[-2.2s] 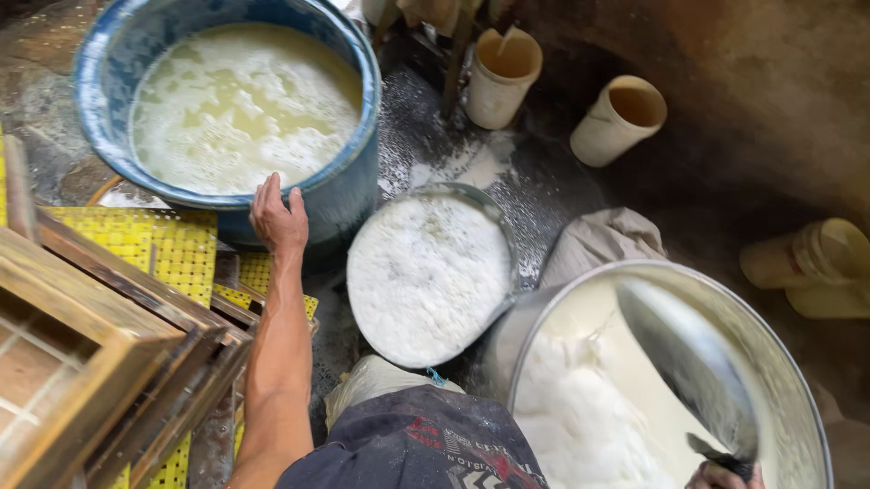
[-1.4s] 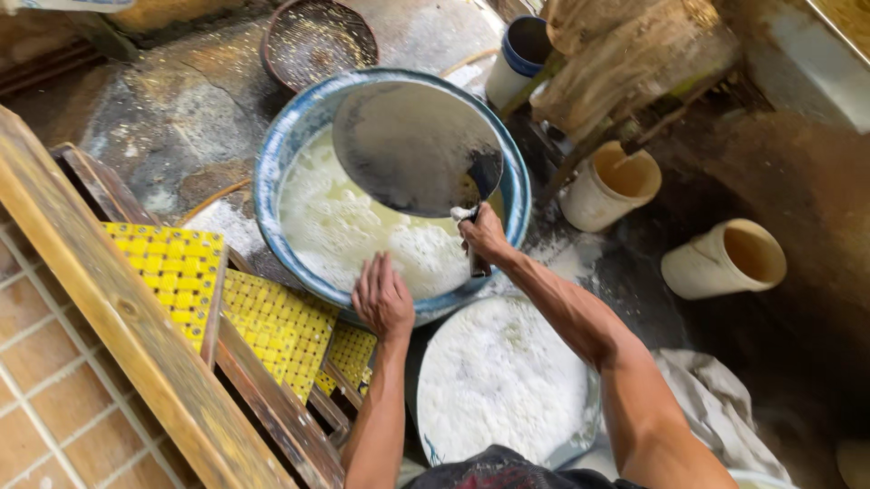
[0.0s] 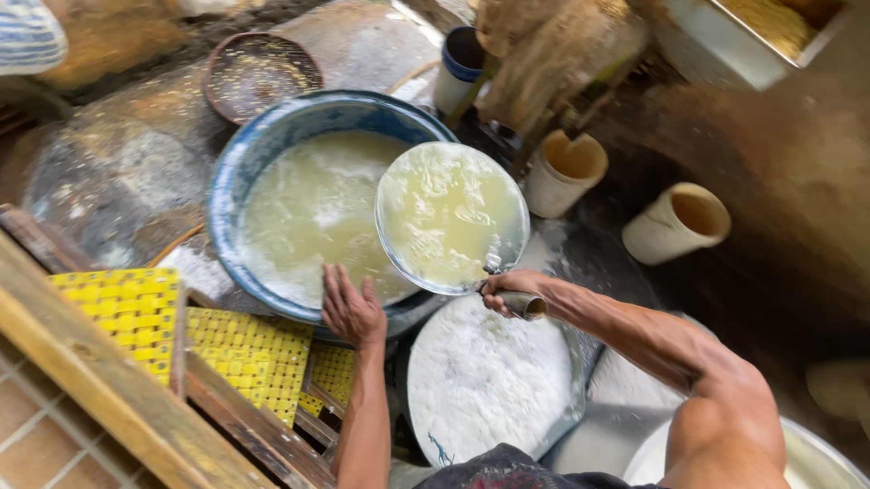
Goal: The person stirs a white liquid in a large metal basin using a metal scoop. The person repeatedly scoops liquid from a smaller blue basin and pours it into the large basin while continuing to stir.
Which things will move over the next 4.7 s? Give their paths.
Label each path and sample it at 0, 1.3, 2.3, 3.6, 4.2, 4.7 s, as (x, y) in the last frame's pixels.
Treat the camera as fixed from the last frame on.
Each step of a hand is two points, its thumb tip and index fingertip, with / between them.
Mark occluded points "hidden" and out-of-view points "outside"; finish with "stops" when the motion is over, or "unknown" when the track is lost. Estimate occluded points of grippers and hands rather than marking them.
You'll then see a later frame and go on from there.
metal scoop with handle: (455, 223) outside (545, 211) (376, 208) (572, 328) outside
left hand: (368, 276)/(337, 263) (557, 472)/(551, 436) (360, 270)/(341, 256) (368, 281)/(332, 267) (396, 278)/(373, 257) outside/(591, 469)
right hand: (486, 289)/(486, 294) outside (535, 310)/(536, 318) (416, 265)/(416, 268) (584, 407)/(583, 412) outside

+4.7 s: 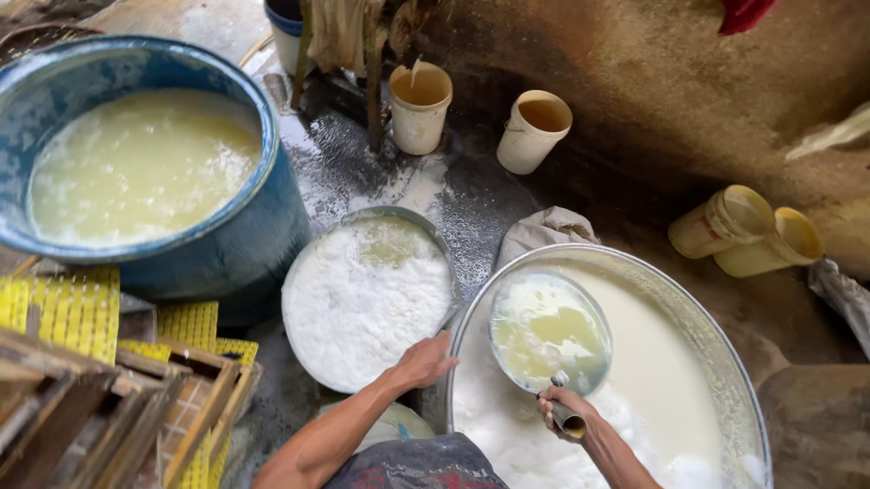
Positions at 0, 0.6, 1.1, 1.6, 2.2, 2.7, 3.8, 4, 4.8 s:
metal scoop with handle: (551, 337) (619, 377) (621, 220) (203, 131) (163, 189) (177, 177) (541, 330) (579, 346) (655, 474)
left hand: (454, 360)/(451, 340) (385, 293)/(365, 266) (166, 217)/(130, 203) (168, 226)/(141, 218) (163, 237)/(132, 228) (157, 229)/(109, 226) (362, 364)/(356, 341) (363, 380)/(358, 358) (418, 439)/(420, 411)
right hand: (543, 394)/(543, 396) (577, 398)/(581, 402) (563, 271)/(571, 274) (269, 188)/(273, 194) (202, 223)/(206, 228) (238, 220)/(238, 221) (530, 386)/(531, 387) (549, 385)/(554, 386) outside

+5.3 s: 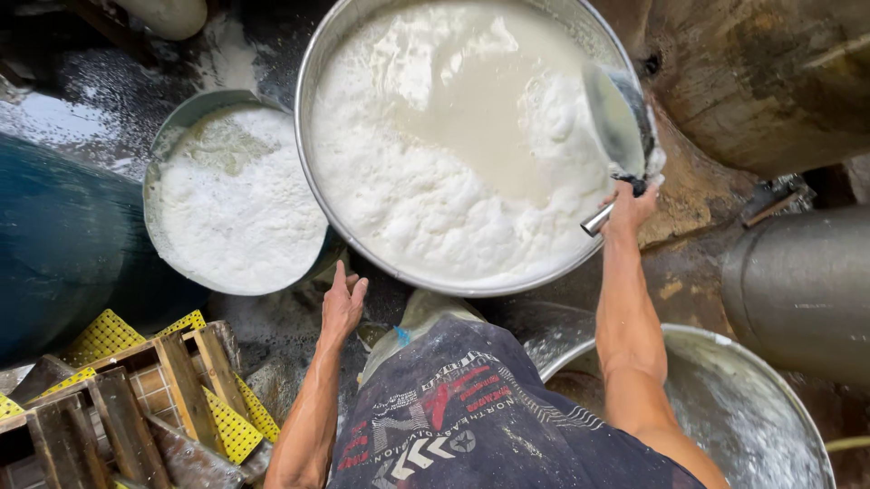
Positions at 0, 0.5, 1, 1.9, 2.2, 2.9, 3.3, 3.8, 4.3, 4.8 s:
metal scoop with handle: (618, 129) (495, 70) (391, 53) (538, 121) (568, 152) (460, 75) (383, 70) (440, 126) (531, 145) (539, 172)
left hand: (363, 279)/(337, 259) (378, 272)/(339, 266) (371, 283)/(331, 278) (382, 261)/(336, 254) (382, 262)/(337, 255) (374, 272)/(332, 267) (373, 279)/(329, 274) (377, 270)/(331, 263) (380, 264)/(335, 255) (381, 266)/(337, 258)
right hand: (617, 180)/(641, 170) (508, 98)/(514, 96) (417, 70)/(427, 52) (559, 136)/(578, 111) (590, 195)/(601, 180) (480, 116)/(483, 111) (410, 86)/(412, 70) (458, 139)/(460, 101) (554, 167)/(564, 151) (559, 219)/(570, 205)

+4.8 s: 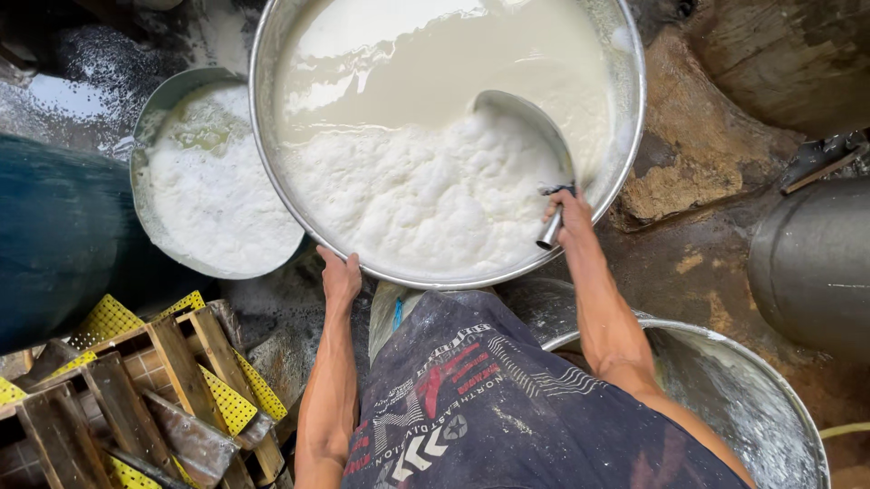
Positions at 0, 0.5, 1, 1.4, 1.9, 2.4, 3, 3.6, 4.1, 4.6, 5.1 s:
metal scoop with handle: (530, 143) (424, 55) (342, 64) (406, 97) (512, 116) (516, 142) (393, 39) (377, 94) (480, 106) (534, 145) (439, 77)
left hand: (357, 250)/(313, 242) (349, 257)/(307, 250) (349, 263)/(305, 258) (349, 259)/(306, 253) (354, 250)/(310, 242) (355, 253)/(313, 244) (347, 259)/(306, 252) (347, 261)/(304, 255) (351, 249)/(306, 241) (353, 243)/(311, 235) (344, 245)/(301, 241)
right hand: (550, 196)/(565, 179) (453, 100)/(460, 93) (375, 76)/(377, 43) (433, 113)/(435, 72) (537, 142)/(555, 107) (541, 194)/(553, 177) (425, 82)/(429, 72) (401, 109)/(400, 66) (503, 128)/(514, 93) (562, 183)/(569, 172) (464, 120)/(465, 122)

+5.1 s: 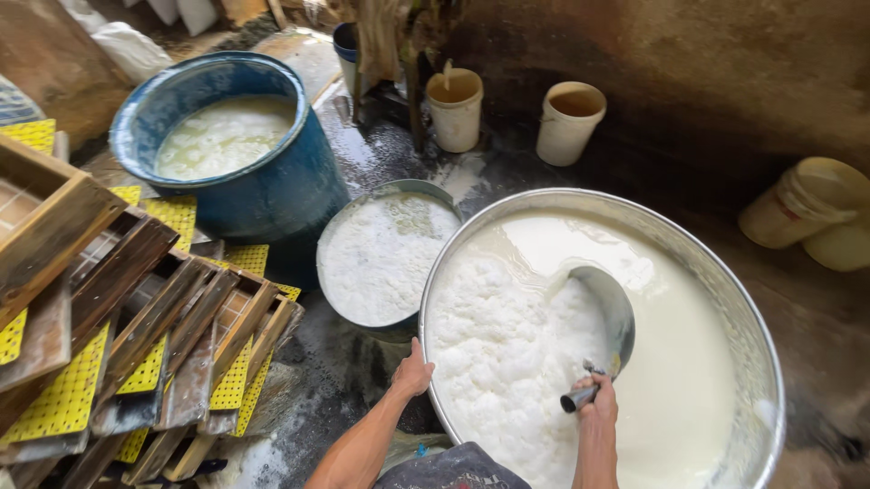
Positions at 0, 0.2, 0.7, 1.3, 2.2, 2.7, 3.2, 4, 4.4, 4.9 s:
metal scoop with handle: (598, 323) (576, 280) (516, 282) (603, 356) (606, 373) (561, 263) (535, 305) (604, 425) (634, 423) (529, 209)
left hand: (434, 363)/(410, 333) (431, 364)/(407, 334) (426, 364)/(402, 335) (437, 362)/(416, 331) (433, 372)/(413, 340) (425, 374)/(403, 343) (425, 375)/(403, 342) (439, 380)/(424, 346) (358, 333)/(345, 314) (320, 255)/(305, 240)
right hand: (593, 365)/(593, 367) (582, 317)/(583, 315) (540, 302)/(552, 283) (612, 392)/(641, 370) (603, 418)/(604, 421) (572, 301)/(583, 291) (547, 330)/(568, 304) (606, 451)/(632, 441) outside/(676, 478) (484, 282)/(487, 286)

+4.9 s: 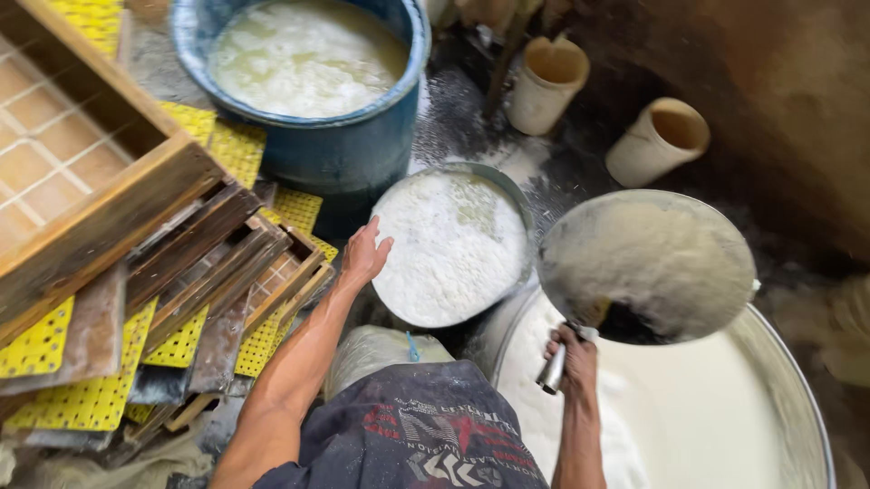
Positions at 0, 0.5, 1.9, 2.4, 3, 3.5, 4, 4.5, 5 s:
metal scoop with handle: (643, 269) (504, 131) (294, 70) (357, 50) (539, 214) (638, 362) (717, 427) (714, 162) (344, 8)
left hand: (393, 240)/(377, 215) (328, 148)/(309, 129) (306, 103)/(289, 84) (305, 92)/(269, 79) (458, 203)/(449, 182) (529, 349)/(523, 317) (475, 238)/(463, 208) (332, 89)/(309, 69) (324, 97)/(307, 81)
right hand: (560, 326)/(561, 330) (469, 223)/(467, 226) (319, 114)/(318, 110) (399, 104)/(398, 105) (542, 282)/(542, 284) (605, 411)/(605, 411) (663, 451)/(669, 451) (614, 230)/(616, 233) (380, 62)/(392, 66)

